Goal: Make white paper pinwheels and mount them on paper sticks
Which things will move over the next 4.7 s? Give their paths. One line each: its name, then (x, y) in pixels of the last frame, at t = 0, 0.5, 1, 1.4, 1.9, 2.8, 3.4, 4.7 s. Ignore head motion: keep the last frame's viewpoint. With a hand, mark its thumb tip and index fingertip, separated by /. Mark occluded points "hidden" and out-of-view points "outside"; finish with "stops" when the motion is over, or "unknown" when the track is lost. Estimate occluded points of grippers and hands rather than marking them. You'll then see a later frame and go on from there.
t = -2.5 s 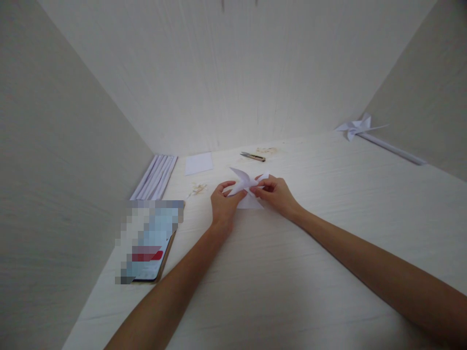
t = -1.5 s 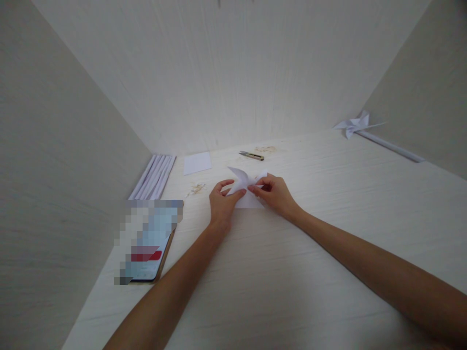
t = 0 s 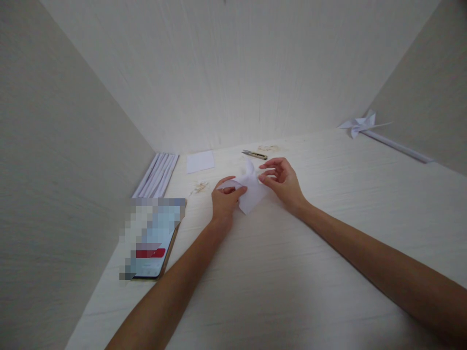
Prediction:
white paper pinwheel head: (248, 187) (241, 181) (247, 179) (249, 180) (249, 178) (249, 179) (253, 194) (242, 175)
left hand: (248, 187)/(237, 177) (240, 180)/(233, 180) (246, 185)/(234, 176) (249, 186)/(237, 176) (251, 186)/(236, 174) (250, 186)/(237, 174) (250, 194)/(246, 180) (239, 181)/(230, 176)
right hand: (260, 179)/(267, 166) (247, 196)/(247, 194) (250, 186)/(248, 191) (250, 185)/(249, 192) (250, 184)/(251, 192) (251, 184)/(251, 192) (265, 167)/(269, 171) (278, 167)/(277, 169)

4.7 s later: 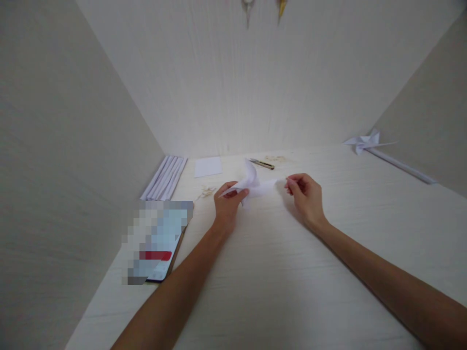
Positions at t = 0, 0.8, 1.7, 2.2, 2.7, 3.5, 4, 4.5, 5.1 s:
left hand: (249, 189)/(240, 184) (255, 194)/(247, 188) (255, 197)/(250, 187) (255, 196)/(252, 186) (255, 195)/(250, 184) (257, 198)/(248, 179) (255, 196)/(245, 179) (258, 197)/(245, 179) (254, 193)/(242, 179)
right hand: (288, 179)/(286, 180) (263, 199)/(260, 203) (265, 197)/(262, 202) (269, 202)/(261, 206) (264, 200)/(259, 202) (263, 197)/(268, 197) (265, 199)/(262, 204) (265, 196)/(264, 202) (262, 194)/(262, 199)

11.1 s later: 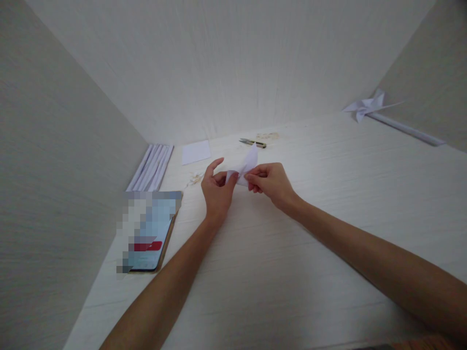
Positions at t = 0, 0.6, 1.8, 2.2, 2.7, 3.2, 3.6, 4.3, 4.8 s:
left hand: (238, 174)/(224, 160) (240, 176)/(227, 161) (239, 175)/(225, 159) (238, 175)/(225, 158) (237, 176)/(226, 158) (239, 176)/(234, 163) (242, 175)/(242, 168) stops

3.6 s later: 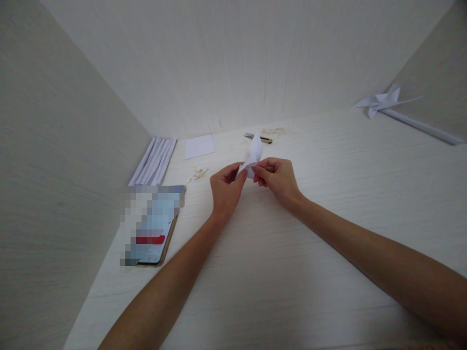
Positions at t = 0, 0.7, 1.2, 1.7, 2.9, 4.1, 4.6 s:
right hand: (252, 168)/(254, 172) (257, 168)/(255, 173) (256, 171)/(257, 174) (256, 172)/(258, 178) (254, 167)/(263, 160) (258, 175)/(253, 145) (255, 170)/(262, 141)

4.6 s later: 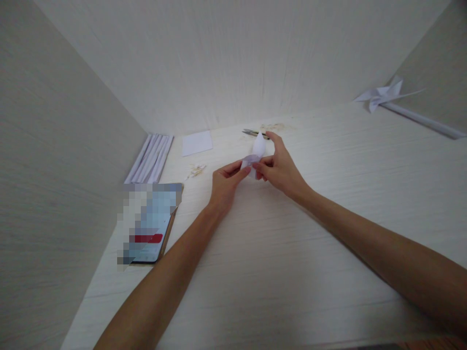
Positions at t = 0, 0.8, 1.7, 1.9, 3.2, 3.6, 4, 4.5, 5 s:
white paper pinwheel head: (253, 159) (252, 159) (254, 164) (253, 163) (250, 166) (250, 166) (249, 163) (258, 167) (263, 151)
left hand: (251, 168)/(252, 161) (251, 166)/(253, 166) (258, 176)/(259, 169) (257, 173)/(256, 169) (249, 165)/(246, 166) (249, 165)/(246, 168) (243, 164)/(246, 164) (243, 163)/(249, 162) (212, 151)/(216, 148)
right hand: (253, 166)/(260, 137) (249, 168)/(255, 140) (251, 168)/(256, 138) (250, 168)/(257, 141) (252, 173)/(248, 159) (252, 173)/(247, 160) (252, 168)/(249, 158) (249, 170)/(247, 163) (262, 150)/(263, 148)

